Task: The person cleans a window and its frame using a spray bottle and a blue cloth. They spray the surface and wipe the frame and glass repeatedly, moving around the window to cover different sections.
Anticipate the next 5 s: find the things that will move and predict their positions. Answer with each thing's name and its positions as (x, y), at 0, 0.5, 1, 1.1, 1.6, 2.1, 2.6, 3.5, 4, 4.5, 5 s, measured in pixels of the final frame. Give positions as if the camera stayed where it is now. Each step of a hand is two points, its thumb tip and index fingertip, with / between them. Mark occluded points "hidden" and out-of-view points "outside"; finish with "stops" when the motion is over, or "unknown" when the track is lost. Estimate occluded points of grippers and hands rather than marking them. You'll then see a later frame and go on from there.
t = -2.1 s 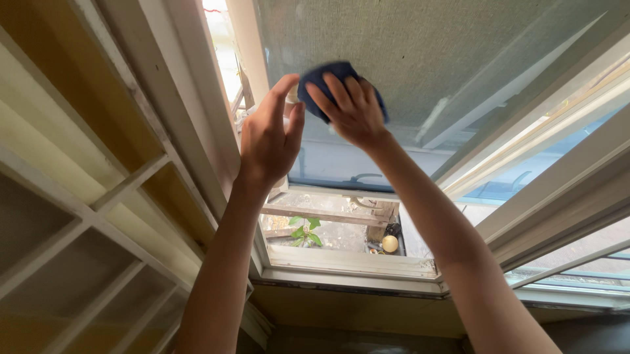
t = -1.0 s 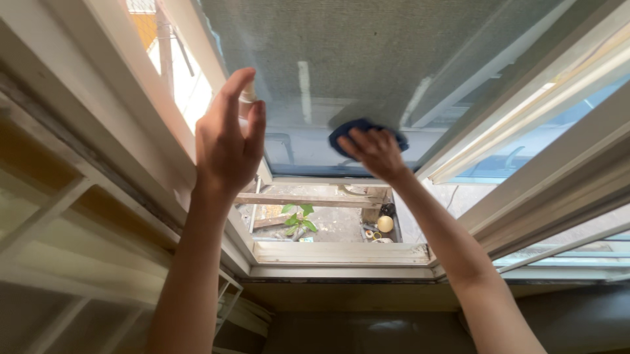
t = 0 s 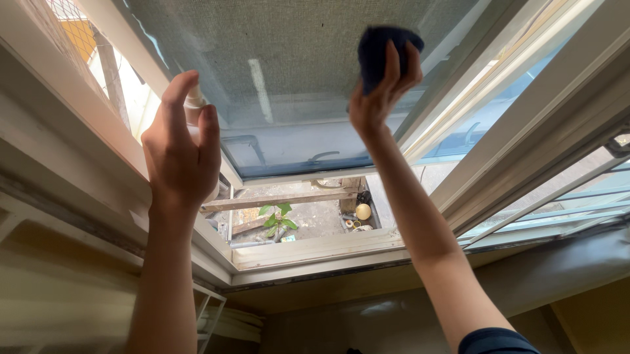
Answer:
blue cloth: (384, 55) (369, 103) (332, 122) (352, 136) (393, 112) (405, 102) (408, 99) (335, 111) (296, 78) (260, 104) (304, 88)
white spray bottle: (196, 118) (193, 134) (195, 152) (197, 157) (357, 171) (385, 147) (401, 144) (405, 204) (390, 200) (393, 194) (417, 195)
left hand: (207, 106)/(191, 82) (199, 105)/(186, 80) (196, 109)/(184, 85) (199, 108)/(185, 86) (373, 131)/(361, 112) (397, 106)/(386, 92) (397, 111)/(397, 102) (334, 123)/(331, 107) (328, 76)/(313, 63) (273, 96)/(257, 82) (318, 96)/(328, 85)
right hand: (362, 59)/(383, 48) (368, 111)/(360, 101) (325, 133)/(313, 123) (342, 147)/(334, 137) (374, 124)/(417, 93) (378, 157)/(404, 99) (392, 150)/(413, 104) (421, 186)/(433, 157) (404, 175)/(418, 143) (408, 166)/(418, 141) (441, 164)/(444, 138)

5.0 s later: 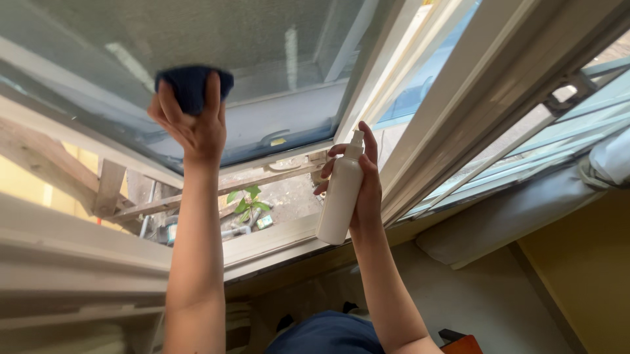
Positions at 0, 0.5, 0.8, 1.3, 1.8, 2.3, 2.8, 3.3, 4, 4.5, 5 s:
blue cloth: (194, 87) (41, 59) (193, 73) (104, 65) (224, 119) (288, 70) (172, 65) (294, 99) (312, 88) (82, 84) (231, 122)
white spray bottle: (341, 193) (334, 211) (342, 183) (344, 197) (348, 200) (349, 197) (350, 190) (353, 191) (354, 196) (335, 203) (326, 208)
left hand: (217, 91)/(221, 78) (98, 57)/(50, 26) (223, 73)/(219, 61) (152, 59)/(122, 44) (241, 121)/(236, 109) (304, 72)/(309, 63) (204, 67)/(191, 48) (306, 106)/(318, 94) (325, 95)/(335, 81) (102, 74)/(64, 64) (241, 128)/(247, 117)
right hand: (359, 156)/(364, 121) (345, 171)/(340, 135) (356, 158)/(366, 138) (361, 172)/(369, 152) (364, 168)/(370, 147) (364, 164)/(371, 144) (363, 158)/(368, 138) (364, 160)/(370, 141) (363, 164)/(369, 144) (344, 167)/(348, 146) (335, 172)/(339, 150)

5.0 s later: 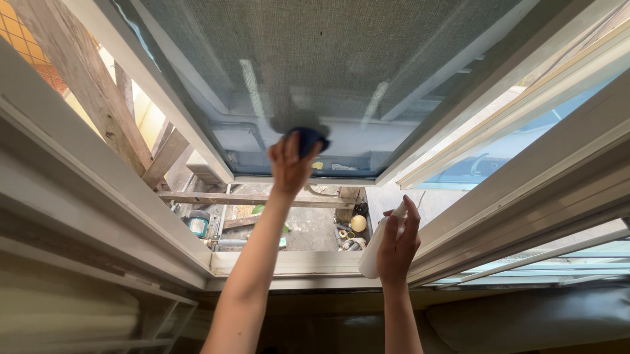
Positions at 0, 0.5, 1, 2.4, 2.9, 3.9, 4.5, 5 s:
blue cloth: (307, 141) (145, 8) (229, 121) (338, 94) (202, 27) (376, 80) (227, 34) (352, 116)
white spray bottle: (375, 247) (368, 250) (368, 250) (386, 248) (400, 253) (411, 261) (402, 260) (406, 259)
left hand: (313, 148)/(323, 141) outside (252, 120)/(239, 116) (344, 97)/(358, 94) (244, 11)/outside (389, 87)/(396, 79) (275, 34)/(239, 5) (352, 124)/(368, 118)
right hand: (395, 217)/(405, 198) (384, 220)/(394, 199) (379, 221)/(388, 201) (407, 228)/(419, 210) (424, 237)/(440, 224) (435, 242)/(452, 227) (424, 239)/(438, 223) (429, 239)/(442, 223)

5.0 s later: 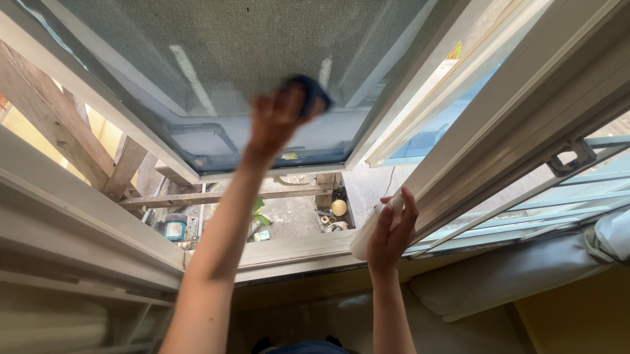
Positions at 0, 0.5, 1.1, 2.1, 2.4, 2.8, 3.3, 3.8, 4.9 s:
blue cloth: (305, 95) outside (200, 1) (145, 13) (299, 86) (190, 103) (247, 76) (76, 55) hidden
white spray bottle: (370, 231) (375, 233) (370, 235) (353, 238) (363, 238) (346, 240) (322, 239) (314, 243) (336, 231)
left hand: (308, 105)/(321, 96) (356, 13)/outside (247, 17)/outside (192, 10)/outside (308, 88)/(322, 84) (209, 105)/(207, 94) (257, 79)/(264, 73) (127, 56)/(95, 41) outside
right hand: (390, 208)/(401, 191) (396, 208)/(407, 190) (385, 210)/(397, 190) (367, 211)/(377, 192) (381, 213)/(392, 195) (361, 213)/(371, 193) (337, 210)/(346, 189) (327, 214)/(334, 192) (351, 204)/(362, 183)

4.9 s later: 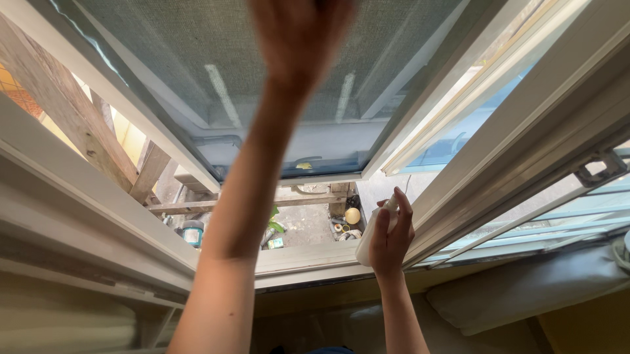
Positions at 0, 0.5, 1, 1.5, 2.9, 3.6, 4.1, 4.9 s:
blue cloth: hidden (243, 82) (362, 63) (286, 144) (365, 291) (415, 278) (379, 263) (324, 70)
white spray bottle: (371, 235) (376, 236) (384, 236) (375, 242) (359, 236) (358, 252) (325, 243) (234, 215)
left hand: (374, 3)/outside (260, 88)/(258, 76) (372, 76)/(380, 67) (294, 159)/(295, 142) (366, 281)/(367, 255) (362, 249)/(343, 226) (330, 223)/(291, 194) (242, 194)/(215, 153)
right hand: (386, 209)/(397, 189) (391, 210)/(404, 190) (401, 211)/(413, 194) (390, 218)/(403, 197) (400, 261)/(380, 234) (440, 239)/(400, 245) (397, 235)/(378, 238) (302, 87)/(315, 75)

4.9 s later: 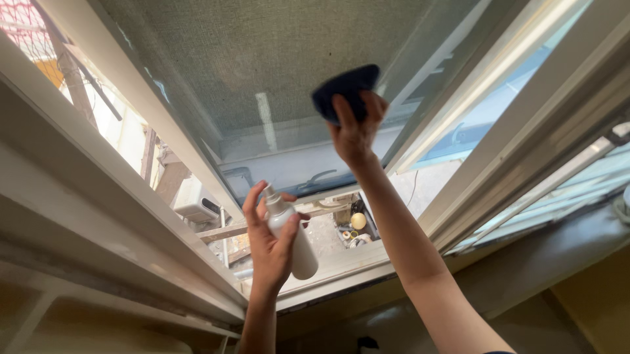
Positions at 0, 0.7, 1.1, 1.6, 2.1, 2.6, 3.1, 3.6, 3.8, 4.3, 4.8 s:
blue cloth: (345, 92) (369, 70) (413, 42) (333, 91) (218, 109) (243, 14) (335, 86) (255, 119) (350, 85) (265, 127) (374, 35)
white spray bottle: (289, 236) (274, 161) (259, 179) (229, 224) (224, 244) (227, 246) (223, 245) (233, 234) (246, 234) (280, 220) (287, 215)
left hand: (295, 216)/(262, 181) (287, 139)/(258, 117) (266, 153)/(235, 142) (239, 198)/(199, 191) (235, 224)/(198, 211) (236, 228)/(202, 213) (234, 227)/(203, 211) (244, 219)/(213, 201) (255, 219)/(227, 200) (289, 205)/(265, 183) (296, 201)/(272, 178)
right hand: (324, 110)/(339, 99) (345, 80)/(363, 67) (387, 59)/(418, 33) (318, 100)/(320, 89) (216, 121)/(195, 123) (221, 24)/outside (319, 96)/(330, 86) (253, 131)/(238, 129) (334, 98)/(347, 85) (268, 141)/(251, 138) (348, 58)/(372, 32)

